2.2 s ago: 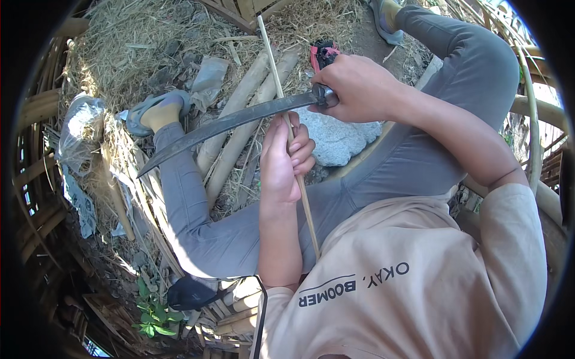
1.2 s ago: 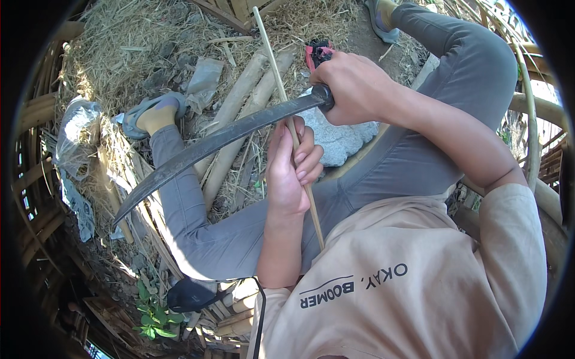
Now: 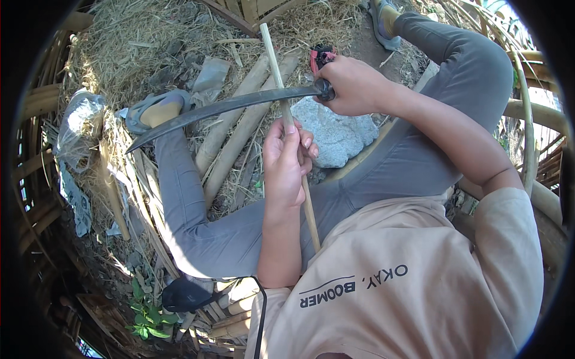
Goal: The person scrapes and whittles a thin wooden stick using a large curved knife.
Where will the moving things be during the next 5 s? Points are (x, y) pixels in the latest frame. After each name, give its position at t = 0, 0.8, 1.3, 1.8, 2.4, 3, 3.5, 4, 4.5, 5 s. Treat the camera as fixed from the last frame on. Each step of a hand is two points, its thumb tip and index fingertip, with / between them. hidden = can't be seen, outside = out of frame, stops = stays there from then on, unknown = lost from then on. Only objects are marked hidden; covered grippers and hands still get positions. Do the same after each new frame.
large curved knife: (244, 101) (250, 128) (242, 78) (251, 120) (246, 127) (247, 111) (237, 90) (242, 64) (255, 69) outside
thin wooden stick: (291, 135) (296, 127) (297, 129) (296, 135) (294, 134) (303, 134) (296, 135) (303, 133) (306, 137) (295, 133)
left hand: (294, 122)/(301, 123) (301, 125)/(308, 127) (302, 128)/(310, 128) (308, 130)/(310, 130) (311, 133)/(308, 129) (322, 135)/(314, 129) (310, 131)/(305, 127) (328, 139)/(315, 132) (326, 137)/(316, 132) (298, 124)/(307, 128)
right hand: (322, 96)/(327, 87) (331, 107)/(326, 97) (335, 77)/(325, 63) (336, 96)/(324, 81) (333, 99)/(325, 89) (337, 89)/(326, 74) (328, 94)/(329, 88) (334, 69)/(330, 56) (345, 60)/(340, 45) (360, 29)/(365, 24)

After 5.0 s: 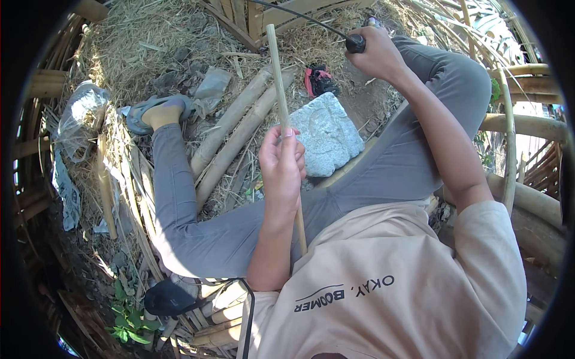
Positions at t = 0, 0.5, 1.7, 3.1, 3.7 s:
large curved knife: (296, 14) (241, 137) (240, 91) (237, 25) (232, 88)
thin wooden stick: (287, 136) (293, 135) (288, 129) (295, 121) (296, 123)
left hand: (290, 129)/(297, 133) (283, 130)/(299, 132) (280, 131)/(293, 136) (291, 137)/(304, 149) (292, 136)/(310, 138)
right hand: (349, 49)/(354, 44) (322, 118)/(316, 113) (329, 89)/(322, 75) (328, 54)/(326, 42) (327, 78)/(320, 62)

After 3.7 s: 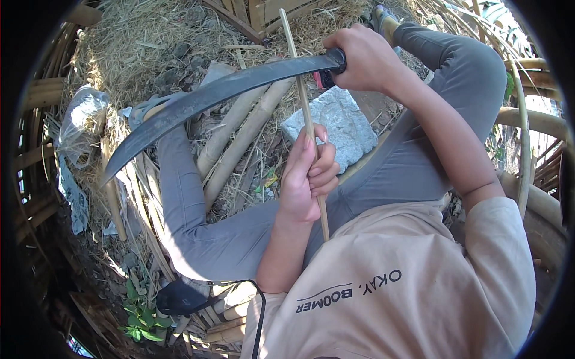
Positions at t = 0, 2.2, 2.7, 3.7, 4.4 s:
large curved knife: (235, 83) (301, 11) (290, 14) (246, 105) (273, 86)
thin wooden stick: (308, 123) (330, 119) (293, 122) (294, 127) (298, 134)
left hand: (305, 137)/(324, 139) (334, 188)/(334, 168) (287, 172)/(301, 161) (296, 137)/(303, 132) (304, 146)/(304, 129)
right hand: (340, 71)/(332, 53) (345, 44)/(346, 34) (326, 60)/(345, 59) (320, 107)/(331, 99) (323, 126)/(337, 118)

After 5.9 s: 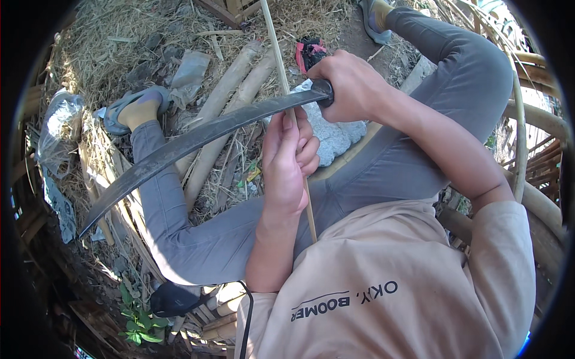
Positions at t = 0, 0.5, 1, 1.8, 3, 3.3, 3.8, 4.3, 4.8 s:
large curved knife: (221, 126) (240, 7) (202, 108) (199, 117) (210, 28) (201, 127) (220, 115) (219, 40) (192, 126)
thin wooden stick: (291, 113) (303, 108) (272, 115) (263, 120) (269, 116) (268, 119) (280, 122) (277, 126) (273, 129)
left hand: (289, 115)/(305, 109) (301, 120)/(314, 119) (245, 127)/(277, 133) (259, 163)/(269, 127) (279, 180)/(280, 138) (276, 180)/(280, 137) (287, 169)/(288, 128) (290, 178)/(289, 134) (285, 175)/(290, 136)
right hand: (329, 99)/(320, 87) (334, 45)/(334, 35) (309, 95)/(307, 84) (299, 105)/(296, 91) (318, 50)/(318, 43) (307, 90)/(302, 80) (318, 84)/(307, 71) (321, 47)/(321, 38) (304, 91)/(303, 83)

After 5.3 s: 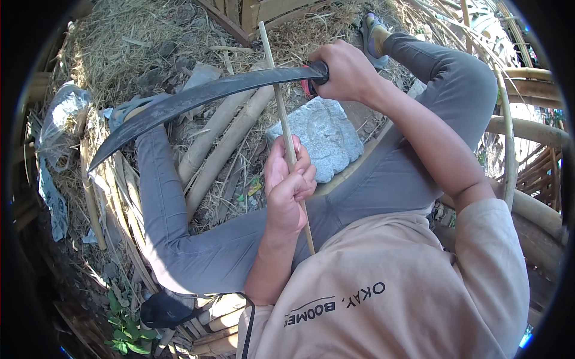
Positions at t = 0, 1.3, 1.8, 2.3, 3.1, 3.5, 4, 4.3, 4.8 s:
large curved knife: (226, 86) (222, 53) (224, 59) (231, 42) (236, 10) outside (229, 112) (242, 31) (217, 96)
left hand: (303, 180)/(299, 145) (311, 183)/(301, 149) (312, 180)/(303, 148) (308, 180)/(299, 147) (310, 187)/(303, 153) (300, 180)/(299, 151) (311, 161)/(300, 150) (319, 168)/(306, 153) (299, 152)/(292, 146)
right hand: (319, 78)/(316, 70) (322, 67)/(318, 56) (322, 72)/(319, 58) (327, 61)/(329, 50) (335, 43)/(335, 35) (328, 44)/(342, 44) (322, 90)/(317, 77) (336, 50)/(338, 41) (317, 83)/(321, 79)

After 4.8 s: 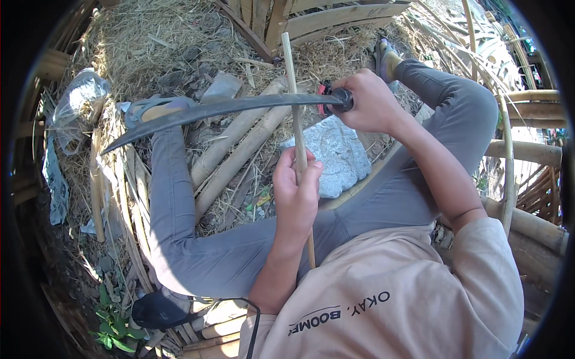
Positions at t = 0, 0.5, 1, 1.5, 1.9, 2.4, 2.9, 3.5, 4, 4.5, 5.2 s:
large curved knife: (244, 103) (261, 53) (249, 158) (254, 85) (246, 131) (256, 81) (246, 160) (258, 99) (249, 114) (249, 80) (250, 108)
thin wooden stick: (300, 149) (305, 149) (295, 155) (313, 154) (293, 158) (308, 156) (296, 159) (313, 158) (306, 157) (310, 153) (305, 156)
left hand: (318, 162)/(312, 157) (327, 171)/(315, 163) (315, 161)/(306, 153) (330, 168)/(321, 155) (311, 161)/(304, 153) (326, 174)/(318, 159) (314, 166)/(306, 153) (327, 173)/(321, 158) (324, 170)/(316, 156) (329, 174)/(321, 158) (324, 175)/(317, 159)
right hand: (338, 102)/(341, 98) (348, 83)/(346, 71) (334, 138)/(331, 130) (339, 99)/(337, 92) (330, 129)/(330, 123) (341, 102)/(340, 93) (331, 139)/(325, 129) (343, 112)/(338, 100) (336, 118)/(332, 108) (341, 102)/(343, 95) (342, 112)/(340, 101)

